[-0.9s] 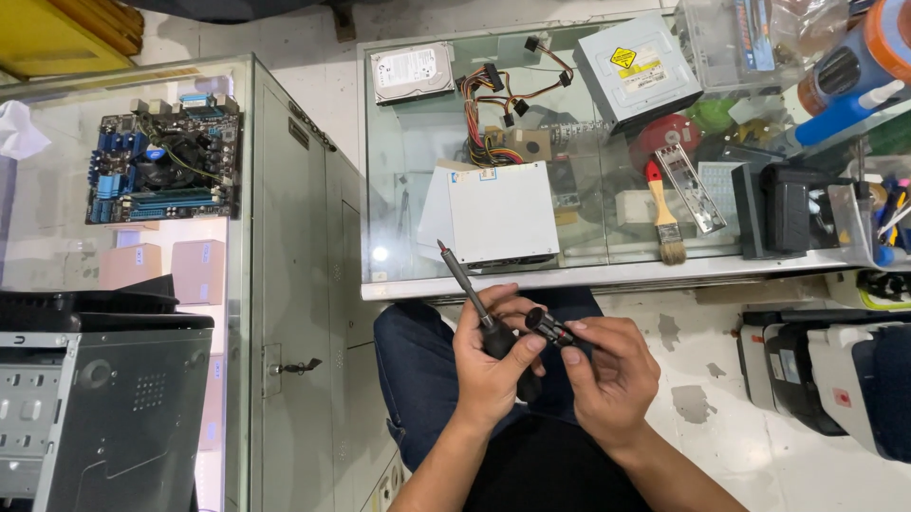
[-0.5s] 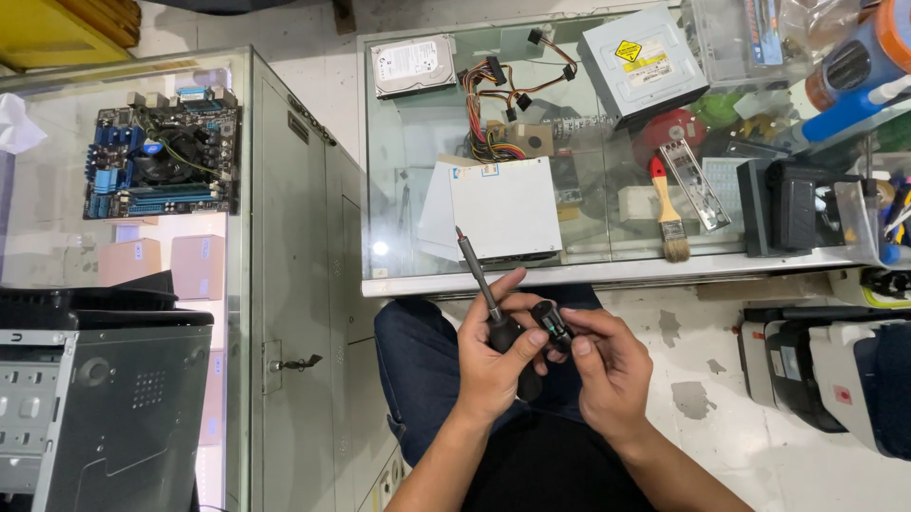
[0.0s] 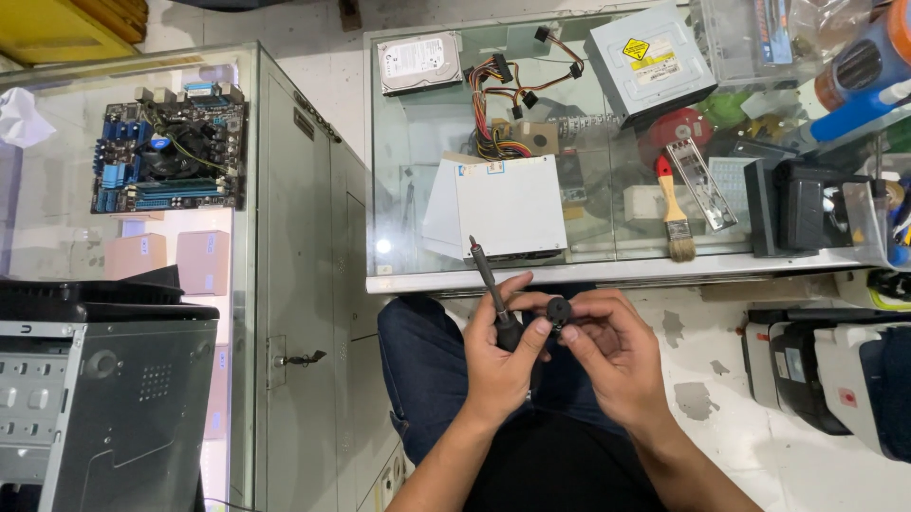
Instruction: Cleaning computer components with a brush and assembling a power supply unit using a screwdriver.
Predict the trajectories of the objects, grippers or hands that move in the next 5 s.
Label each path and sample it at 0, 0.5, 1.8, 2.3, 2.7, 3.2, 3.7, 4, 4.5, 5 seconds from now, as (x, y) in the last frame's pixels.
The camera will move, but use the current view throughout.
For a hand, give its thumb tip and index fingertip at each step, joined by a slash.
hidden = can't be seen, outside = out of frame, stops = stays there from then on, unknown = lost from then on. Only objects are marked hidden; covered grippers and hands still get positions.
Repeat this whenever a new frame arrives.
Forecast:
black-handled screwdriver: (503, 316) (502, 315) (501, 299) (496, 242) (496, 201) (500, 163) (505, 214) stops
small black cylindrical bit holder: (558, 313) (552, 316) (544, 285) (547, 215) (548, 212) (589, 207) (625, 218) (633, 222) (576, 277) (575, 289)
left hand: (549, 317)/(529, 275) (537, 313)/(521, 273) (541, 297)/(518, 253) (512, 247)/(497, 217) (501, 204)/(482, 176) (531, 206)/(511, 159) (516, 249)/(499, 210) (581, 306)/(576, 275) (572, 285)/(564, 259) (573, 299)/(563, 265)
right hand: (569, 331)/(568, 312) (558, 330)/(563, 315) (549, 307)/(557, 277) (540, 230)/(553, 216) (554, 233)/(565, 218) (770, 220)/(807, 208) (608, 216)/(619, 196) (613, 216)/(619, 209) (609, 221)/(597, 209) (616, 218)/(617, 216)

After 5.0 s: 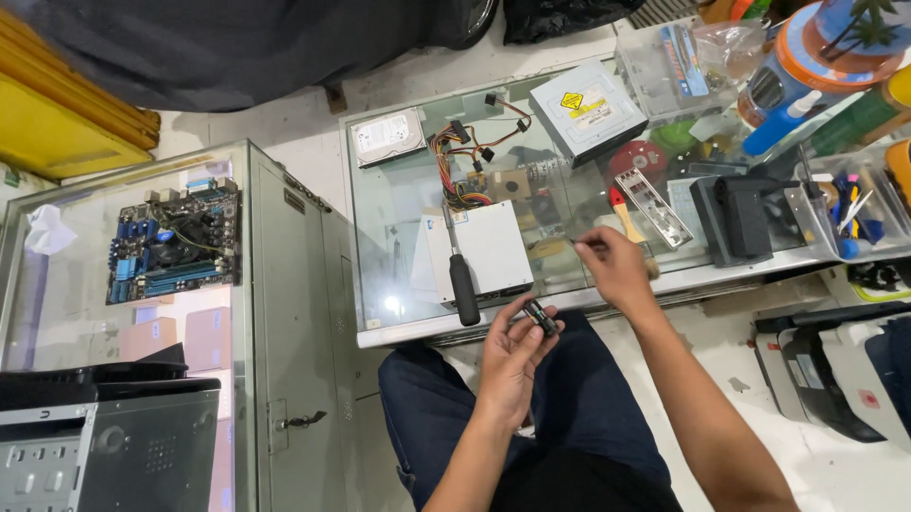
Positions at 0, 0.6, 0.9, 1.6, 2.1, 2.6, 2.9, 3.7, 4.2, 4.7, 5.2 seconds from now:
small black cylindrical bit holder: (539, 317) (538, 321) (526, 326) (527, 313) (516, 297) (501, 265) (492, 250) stops
black angular plastic holder: (746, 213) (746, 213) (746, 213) (746, 213) (746, 213) (746, 213) (746, 213) (850, 206) (865, 212) stops
dark grey flat rectangular case: (710, 223) (710, 223) (710, 223) (710, 223) (710, 223) (710, 223) (710, 223) (710, 223) (710, 223) (726, 232) (597, 255)
left hand: (540, 327)/(531, 297) (554, 334)/(523, 307) (536, 333)/(515, 307) (523, 321)/(515, 289) (526, 308)/(506, 278) (501, 274)/(496, 242) (493, 283)/(506, 256) (510, 285)/(509, 256) (536, 291)/(531, 260) (549, 301)/(540, 267) (587, 255)/(574, 216)
right hand: (579, 249)/(580, 246) (555, 331)/(555, 327) (554, 254)/(545, 241) (548, 325)/(541, 319) (531, 318)/(525, 302) (497, 278)/(501, 256) (620, 246)/(635, 230) (830, 238)/(869, 221) (778, 246)/(815, 226) (720, 271)/(750, 250) (587, 298)/(617, 264)

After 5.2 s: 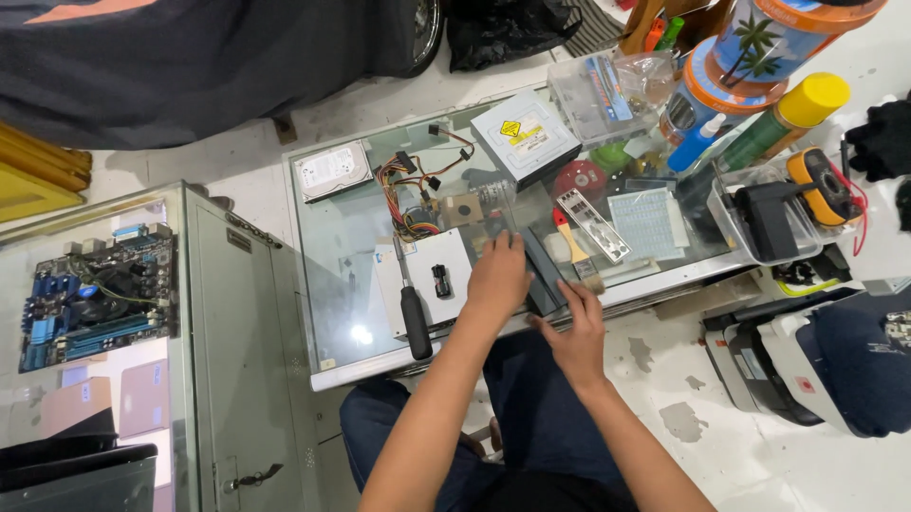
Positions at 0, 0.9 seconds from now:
right hand: (535, 315)/(559, 281) (529, 310)/(552, 298)

